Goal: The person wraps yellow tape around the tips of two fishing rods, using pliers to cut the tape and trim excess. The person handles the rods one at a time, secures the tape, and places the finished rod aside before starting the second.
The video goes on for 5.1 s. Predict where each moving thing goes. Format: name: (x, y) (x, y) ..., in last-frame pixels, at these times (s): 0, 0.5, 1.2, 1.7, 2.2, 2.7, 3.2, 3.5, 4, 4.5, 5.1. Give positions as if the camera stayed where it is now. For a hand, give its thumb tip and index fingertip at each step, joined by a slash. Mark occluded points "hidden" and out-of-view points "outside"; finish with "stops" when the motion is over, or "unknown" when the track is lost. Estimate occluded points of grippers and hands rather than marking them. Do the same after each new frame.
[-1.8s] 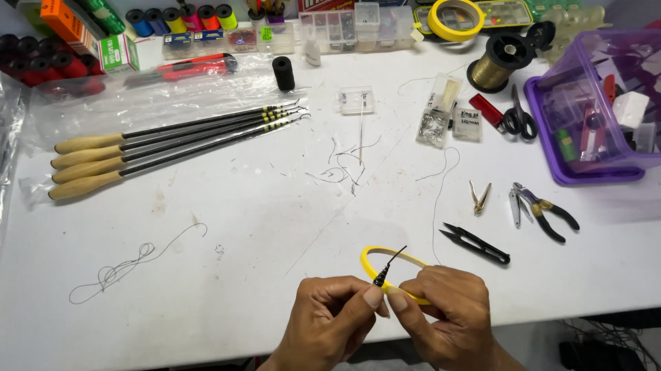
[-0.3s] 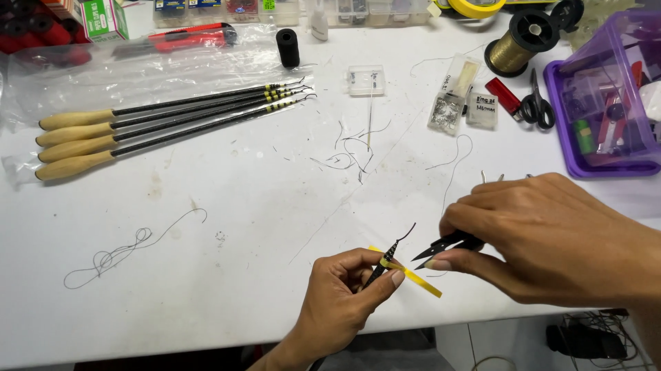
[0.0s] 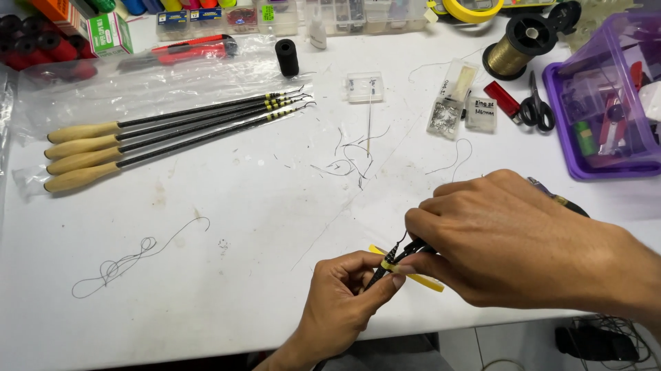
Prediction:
black fishing rod with yellow bands: (379, 273) (365, 264) (370, 247) (367, 265) (372, 255) (373, 237) (374, 231) (372, 231) (372, 231) (372, 234) (371, 237)
thin yellow tape roll: (407, 269) (398, 263) (417, 229) (412, 199) (410, 199) (412, 183) (410, 183) (406, 185) (408, 182) (411, 182) (416, 177)
black thread snips: (416, 246) (457, 213) (488, 220) stops
left hand: (402, 274)/(405, 273) (389, 266)/(389, 269) (368, 249)/(381, 251) (364, 262)/(380, 262) (369, 259)/(390, 266) (378, 245)/(379, 243) (380, 239)/(382, 240) (377, 238)/(379, 238) (378, 240)/(378, 238) (382, 242)/(380, 234) (382, 236)/(384, 217)
right hand: (405, 267)/(452, 251) (446, 233)/(457, 209) (417, 252)/(420, 270) (398, 234)/(423, 233) (389, 240)/(423, 229) (387, 218)/(423, 208) (390, 215)/(424, 203) (387, 214)/(421, 204) (391, 211)/(423, 202) (395, 209)/(427, 202) (398, 202)/(429, 196)

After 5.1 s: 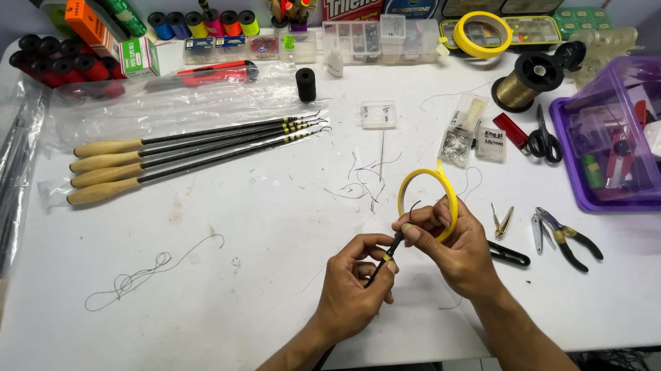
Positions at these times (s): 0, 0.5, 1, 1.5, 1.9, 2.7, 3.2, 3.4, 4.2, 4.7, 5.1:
black fishing rod with yellow bands: (382, 264) (405, 240) (373, 246) (371, 244) (372, 249) (366, 270) (365, 270) (364, 270) (365, 270) (362, 271) (386, 247)
thin yellow tape roll: (428, 207) (440, 204) (453, 212) (427, 248) (424, 249) (426, 248) (426, 248) (426, 248) (427, 248) (427, 244) (430, 237)
left hand: (394, 264)/(395, 245) (403, 244)/(406, 246) (384, 241)/(380, 232) (379, 244)/(374, 228) (379, 245)/(376, 228) (381, 246)/(381, 228) (382, 246)/(381, 227) (382, 245)/(381, 227) (381, 245)/(382, 227) (381, 248)/(381, 229) (385, 255)/(389, 234)
right hand: (410, 231)/(440, 226) (420, 231)/(455, 226) (467, 234)/(444, 243) (442, 262)/(433, 253) (438, 264)/(428, 254) (437, 262)/(427, 254) (437, 262)/(428, 254) (437, 262)/(427, 253) (437, 262)/(428, 254) (433, 255)/(424, 249) (417, 242)/(425, 251)

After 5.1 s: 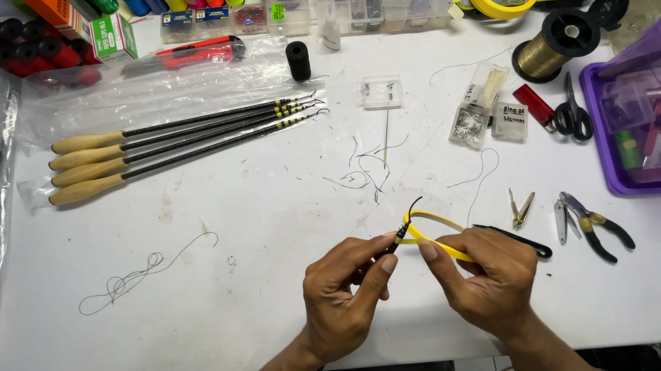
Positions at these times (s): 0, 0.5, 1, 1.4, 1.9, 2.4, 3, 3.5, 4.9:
black fishing rod with yellow bands: (390, 250) (374, 291) (390, 252) (398, 252) (405, 267) (384, 289) (403, 243) (399, 258) (408, 271)
thin yellow tape roll: (441, 236) (437, 239) (443, 242) (442, 239) (437, 243) (433, 241) (433, 248) (429, 286) (436, 283)
black thread snips: (514, 240) (514, 240) (514, 240) (514, 240) (514, 240) (514, 240) (514, 240) (511, 244) (495, 253)
left hand: (389, 260)/(393, 236) (386, 262)/(400, 242) (398, 266)/(398, 237) (394, 259)/(399, 254) (398, 264)/(418, 280) (398, 254)/(418, 272) (408, 256)/(418, 268) (420, 261)/(422, 260) (432, 276)/(431, 271)
right hand: (426, 243)/(435, 251) (422, 244)/(445, 268) (433, 251)/(449, 272) (430, 247)/(449, 270) (427, 252)/(440, 274) (434, 251)/(445, 274) (440, 265)/(419, 262) (491, 247)/(492, 224) (482, 278)/(512, 249)

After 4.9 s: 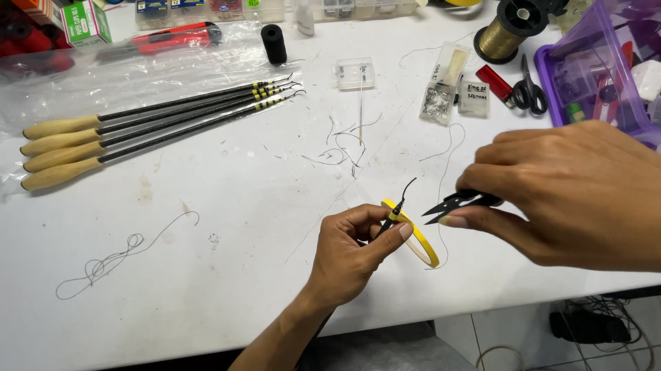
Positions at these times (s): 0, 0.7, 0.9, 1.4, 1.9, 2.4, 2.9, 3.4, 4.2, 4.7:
black fishing rod with yellow bands: (386, 226) (382, 226) (378, 224) (381, 220) (399, 213) (401, 214) (400, 207) (382, 208) (364, 235) (363, 236)
thin yellow tape roll: (412, 234) (411, 231) (408, 228) (415, 228) (464, 188) (451, 164) (453, 153) (441, 183) (427, 209) (427, 209)
black thread snips: (463, 202) (466, 193) (489, 206) (453, 190) stops
left hand: (408, 227)/(408, 224) (407, 227)/(406, 226) (404, 223)/(403, 224) (403, 222)/(397, 204) (396, 217)/(410, 227) (390, 213)/(402, 237) (407, 218)/(404, 225) (389, 215)/(391, 201) (383, 214)/(379, 190) (382, 214)/(380, 190)
right hand: (452, 222)/(477, 197) (450, 215)/(473, 195) (473, 219)/(477, 202) (418, 251)/(405, 260) (440, 217)/(464, 220) (416, 203)/(458, 192) (417, 191)/(463, 181) (482, 199)/(451, 198) (446, 224)/(437, 218) (444, 222)/(436, 218)

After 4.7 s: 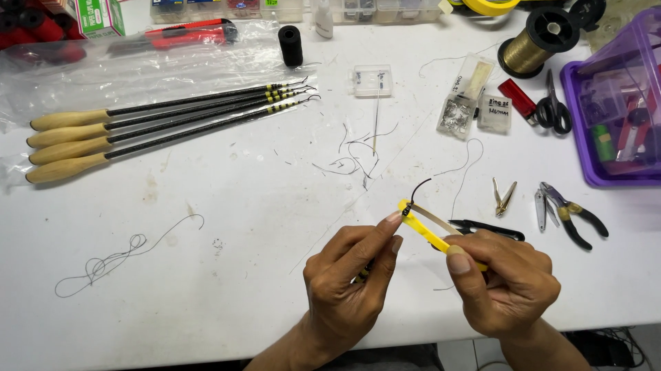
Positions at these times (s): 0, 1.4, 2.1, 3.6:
black fishing rod with yellow bands: (372, 262) (372, 263) (393, 234) (396, 241)
left hand: (392, 239)/(393, 215) (391, 238)/(393, 214) (391, 244)/(398, 218) (406, 256)/(396, 240)
right hand: (458, 252)/(449, 245) (455, 247)/(447, 240) (431, 239)/(448, 255) (436, 238)/(449, 256)

